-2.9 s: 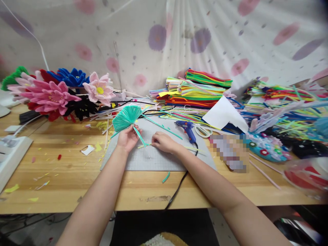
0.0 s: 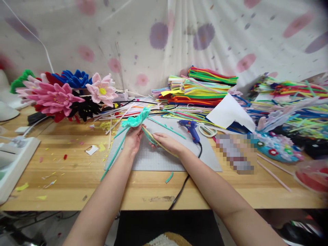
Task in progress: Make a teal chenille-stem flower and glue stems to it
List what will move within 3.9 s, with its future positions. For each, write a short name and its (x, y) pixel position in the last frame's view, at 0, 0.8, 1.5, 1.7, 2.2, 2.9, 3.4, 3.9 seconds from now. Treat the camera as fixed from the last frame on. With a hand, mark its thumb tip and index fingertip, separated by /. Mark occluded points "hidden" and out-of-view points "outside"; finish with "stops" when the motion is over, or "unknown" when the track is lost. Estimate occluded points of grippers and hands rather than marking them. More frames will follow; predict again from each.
teal chenille-stem flower: (136, 120) (135, 120) (136, 119) (135, 119) (128, 119) (123, 119) (115, 118) (118, 118)
pale yellow thin stem: (165, 149) (164, 150) (164, 151) (163, 152) (156, 151) (161, 142) (158, 140) (156, 140)
left hand: (142, 125)/(140, 125) (142, 125)/(139, 126) (143, 125)/(140, 124) (142, 125)/(138, 125) (136, 123)/(132, 125) (130, 122)/(126, 122) (125, 122)/(123, 121) (127, 121)/(124, 121)
right hand: (152, 135)/(150, 142) (151, 137)/(151, 145) (150, 137)/(148, 142) (143, 135)/(144, 130) (137, 130)/(138, 128) (144, 135)/(143, 135) (148, 136)/(146, 138) (141, 134)/(139, 139)

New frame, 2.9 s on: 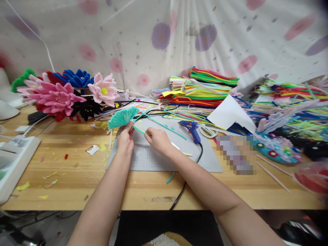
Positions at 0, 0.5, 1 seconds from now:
teal chenille-stem flower: (124, 119) (117, 118) (119, 119)

